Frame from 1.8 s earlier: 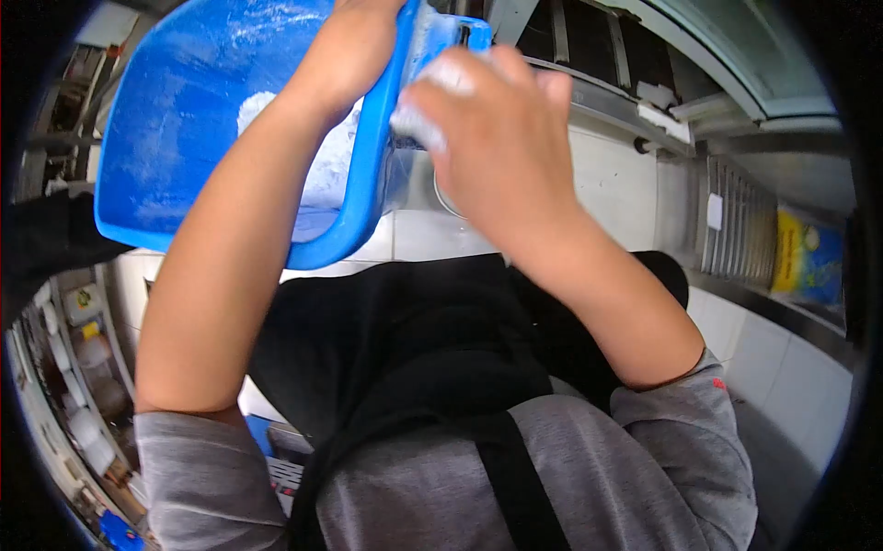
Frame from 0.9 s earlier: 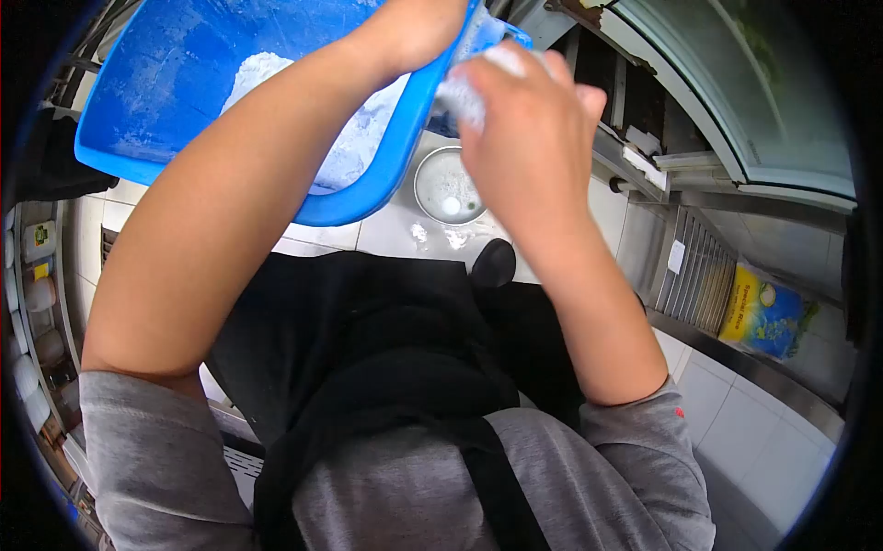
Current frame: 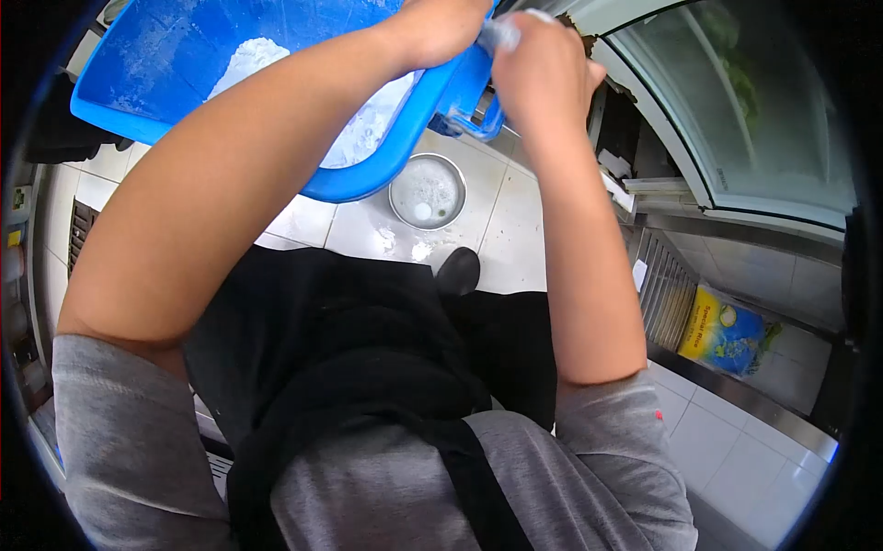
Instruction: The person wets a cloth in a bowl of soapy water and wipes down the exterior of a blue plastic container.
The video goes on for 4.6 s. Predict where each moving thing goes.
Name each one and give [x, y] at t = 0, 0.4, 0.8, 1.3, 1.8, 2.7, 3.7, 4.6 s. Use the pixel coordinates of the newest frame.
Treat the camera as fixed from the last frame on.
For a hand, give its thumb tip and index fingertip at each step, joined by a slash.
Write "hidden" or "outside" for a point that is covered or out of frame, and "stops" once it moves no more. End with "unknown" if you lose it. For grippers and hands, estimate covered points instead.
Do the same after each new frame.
blue plastic bin: [276, 76] [292, 52] [327, 25] [386, 61] [399, 86] [397, 77] hidden [390, 65]
soapy cleaning cloth: [508, 30] [512, 20] [522, 123] [474, 137] [499, 53] [429, 184] [458, 210] [463, 202]
round metal bowl: [426, 191] [426, 191] [426, 191] [426, 191] [426, 191] [426, 191] [449, 197] [472, 202]
left hand: [459, 24]/[463, 13] [463, 22]/[468, 8] [491, 36]/outside [430, 126]/[479, 35] [435, 154]/[465, 54] [498, 29]/[469, 7] unknown
right hand: [505, 53]/[502, 33] [516, 31]/[509, 17] [534, 87]/[526, 80] [497, 108]/[491, 91] [515, 25]/[508, 16] [433, 164]/[436, 163] [473, 202]/[467, 185] [469, 188]/[476, 186]

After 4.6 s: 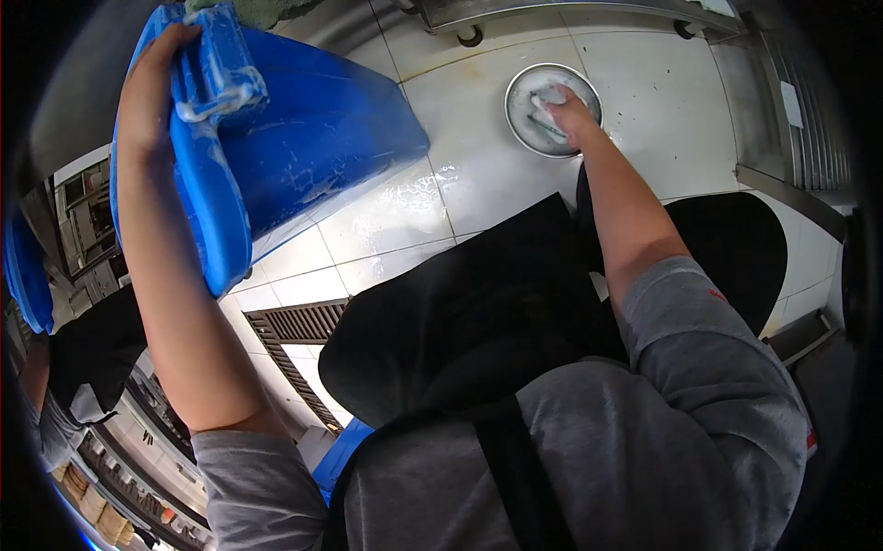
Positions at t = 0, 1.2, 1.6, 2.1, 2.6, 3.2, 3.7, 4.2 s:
blue plastic bin: [269, 138] [235, 197] [235, 139] [255, 124] [256, 108] [251, 114] [253, 104] [246, 129]
soapy cleaning cloth: [548, 113] [538, 115] [319, 155] [369, 116] [300, 123] [265, 73] [265, 122] [279, 155]
left hand: [183, 24]/[203, 28] [186, 24]/[212, 30] [188, 28]/[205, 33] [186, 46]/[206, 37] [174, 65]/[209, 54] [172, 72]/[204, 61] [178, 71]/[206, 58] [169, 75]/[197, 67]
right hand: [540, 95]/[550, 85] [527, 83]/[505, 83] [330, 151]/[334, 108] [351, 135]/[349, 107] [314, 136]/[305, 113] [269, 138]/[254, 114] [257, 172]/[249, 159] [264, 185]/[245, 166]

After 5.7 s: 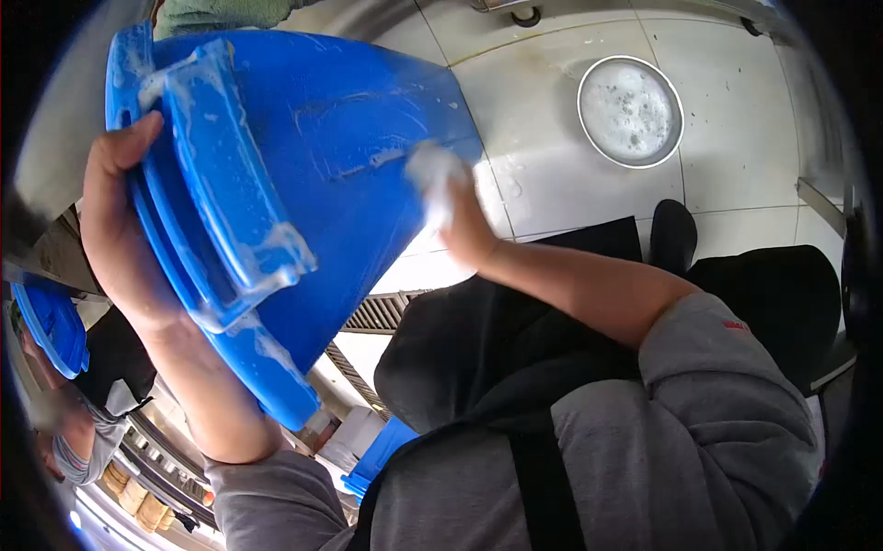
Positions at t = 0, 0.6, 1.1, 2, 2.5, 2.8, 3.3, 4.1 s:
blue plastic bin: [283, 186] [261, 183] [243, 221] [240, 219] [214, 241] [198, 261] [257, 267] [283, 167]
soapy cleaning cloth: [435, 179] [302, 121] [329, 105] [371, 76] [294, 99] [296, 101] [383, 243] [335, 116]
left hand: [140, 124]/[182, 98] [180, 257]/[167, 142] [122, 252]/[192, 170] [139, 241]/[189, 155] [119, 237]/[182, 125] [114, 242]/[179, 115] [138, 166]/[186, 116] [128, 99]/[154, 76]
right hand: [419, 204]/[413, 172] [334, 163]/[308, 126] [298, 147]/[295, 93] [316, 98]/[313, 59] [326, 141]/[293, 134] [339, 118]/[281, 86] [393, 237]/[368, 195] [368, 144]/[340, 102]

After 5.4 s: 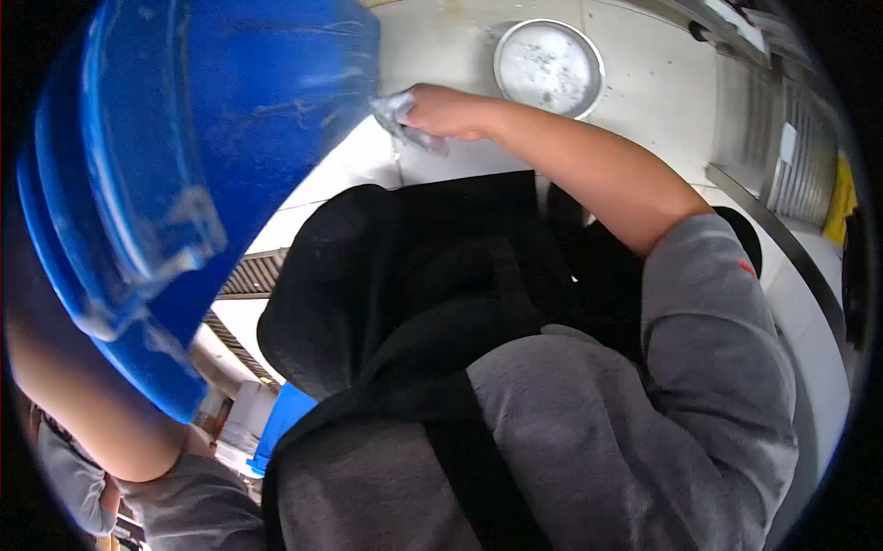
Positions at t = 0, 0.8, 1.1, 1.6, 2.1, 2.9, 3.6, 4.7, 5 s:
blue plastic bin: [193, 152] [191, 149] [174, 93] [214, 18] outside outside [175, 14] [179, 6] [161, 8]
soapy cleaning cloth: [403, 121] [348, 151] [358, 149] [376, 112] outside outside outside outside outside
right hand: [403, 107]/[402, 114] [344, 157]/[350, 144] [352, 129]/[352, 133] [374, 84]/[374, 85] [326, 18]/outside outside outside outside [284, 4]/outside

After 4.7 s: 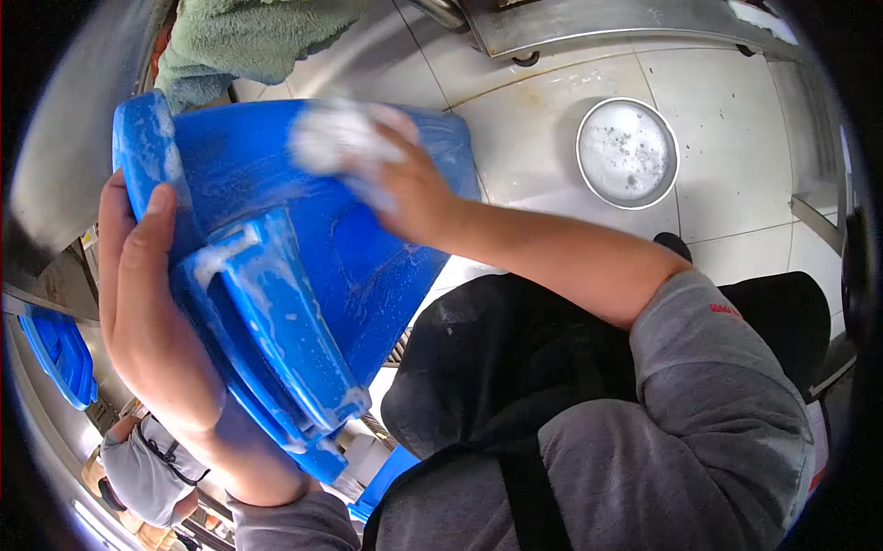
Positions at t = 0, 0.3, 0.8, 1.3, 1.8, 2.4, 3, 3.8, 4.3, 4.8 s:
blue plastic bin: [297, 255] [281, 255] [302, 250] [298, 249] [300, 253] [299, 234] [278, 227] [294, 254] stops
soapy cleaning cloth: [342, 145] [384, 145] [396, 173] [327, 266] [388, 249] [472, 148] [464, 134] [475, 198] [376, 288] [403, 309]
left hand: [163, 227]/[162, 174] [167, 228]/[154, 171] [161, 222]/[155, 165] [146, 221]/[150, 162] [147, 221]/[153, 167] [145, 214]/[144, 164] [141, 221]/[135, 165] [143, 216]/[150, 147] [142, 217]/[146, 154] [133, 225]/[136, 158]
right hand: [348, 172]/[322, 151] [374, 169]/[344, 143] [393, 227]/[377, 198] [337, 328]/[308, 290] [404, 263]/[394, 242] [473, 155]/[476, 155] [461, 137]/[464, 137] [477, 202]/[478, 201] [392, 315]/[371, 300] [405, 318]/[395, 281]

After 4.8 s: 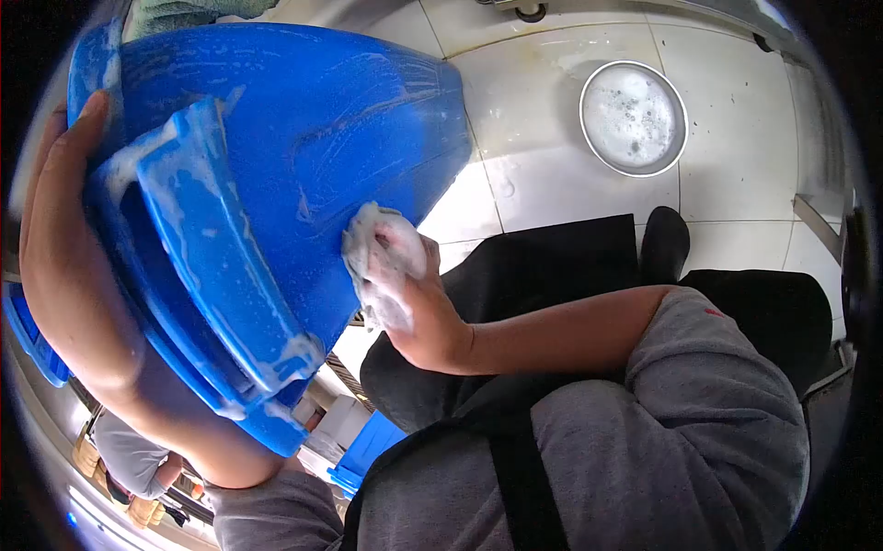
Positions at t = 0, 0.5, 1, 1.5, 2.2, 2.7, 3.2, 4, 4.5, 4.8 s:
blue plastic bin: [255, 193] [246, 183] [247, 175] [255, 184] [254, 186] [258, 212] [250, 199] [243, 169] [215, 198] [210, 334]
soapy cleaning cloth: [381, 262] [462, 183] [465, 145] [435, 149] [341, 266] [320, 344] [378, 253] [431, 49] [330, 128] [269, 127]
left hand: [76, 170]/[88, 98] [84, 158]/[77, 101] [88, 166]/[93, 99] [83, 157]/[95, 94] [74, 147]/[90, 78] [75, 128]/[111, 80] [83, 116]/[111, 72] [78, 121]/[99, 69] [78, 102]/[102, 63] [104, 261]/[99, 172]
right hand: [383, 273]/[372, 228] [462, 169]/[461, 171] [460, 120]/[462, 122] [427, 163]/[410, 125] [328, 278]/[315, 278] [329, 342]/[309, 337] [346, 317]/[325, 315] [438, 60]/[434, 54] [326, 131]/[293, 112] [315, 160]/[250, 146]

